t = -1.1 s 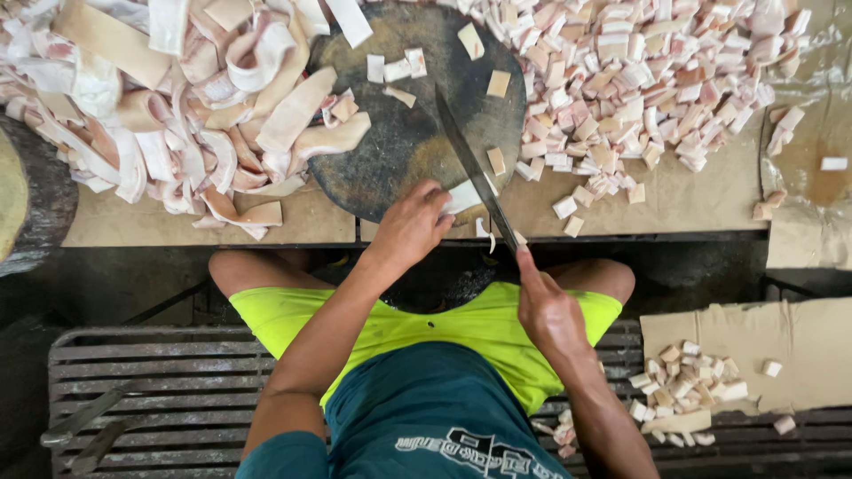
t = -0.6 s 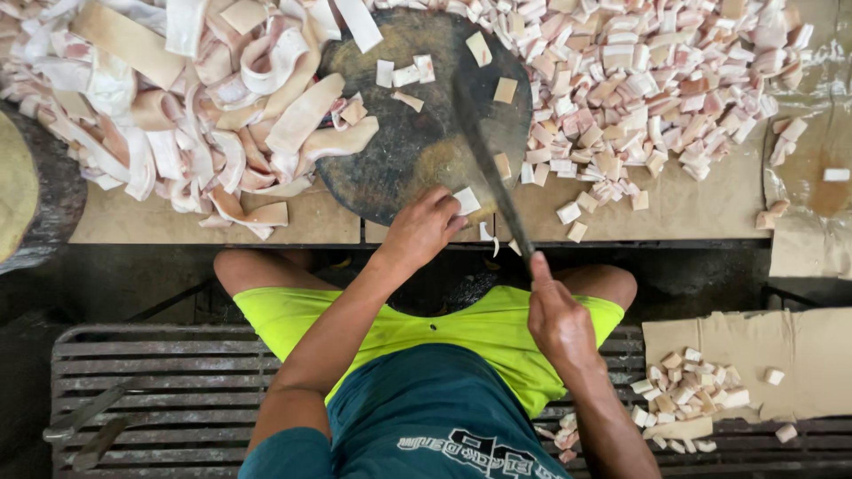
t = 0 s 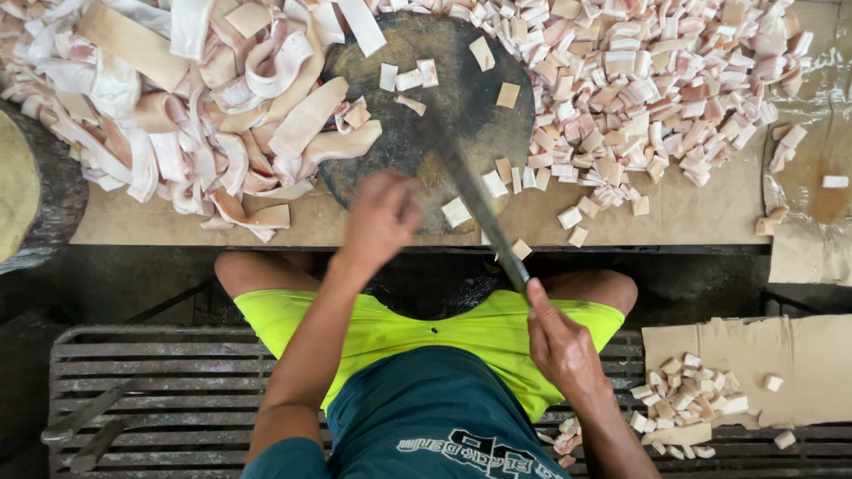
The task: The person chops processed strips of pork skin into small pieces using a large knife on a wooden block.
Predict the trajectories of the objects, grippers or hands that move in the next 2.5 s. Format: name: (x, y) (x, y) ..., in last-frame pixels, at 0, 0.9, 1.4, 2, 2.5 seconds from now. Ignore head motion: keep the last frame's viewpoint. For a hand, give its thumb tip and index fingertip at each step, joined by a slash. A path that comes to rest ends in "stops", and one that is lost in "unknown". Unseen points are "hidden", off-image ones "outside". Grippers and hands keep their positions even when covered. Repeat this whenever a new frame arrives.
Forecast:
large knife: (471, 197) (575, 176) (534, 163) (568, 149) (545, 140)
long pale pork skin strip: (307, 116) (344, 139) (478, 200) (462, 205) (465, 208)
left hand: (412, 207)/(404, 188) (351, 150)/(336, 139) (450, 227)/(455, 202) (429, 235)/(429, 210) (438, 242)/(438, 224)
right hand: (533, 313)/(534, 278) (575, 276)/(589, 244) (553, 284)/(570, 252) (566, 288)/(590, 263) (549, 287)/(566, 258)

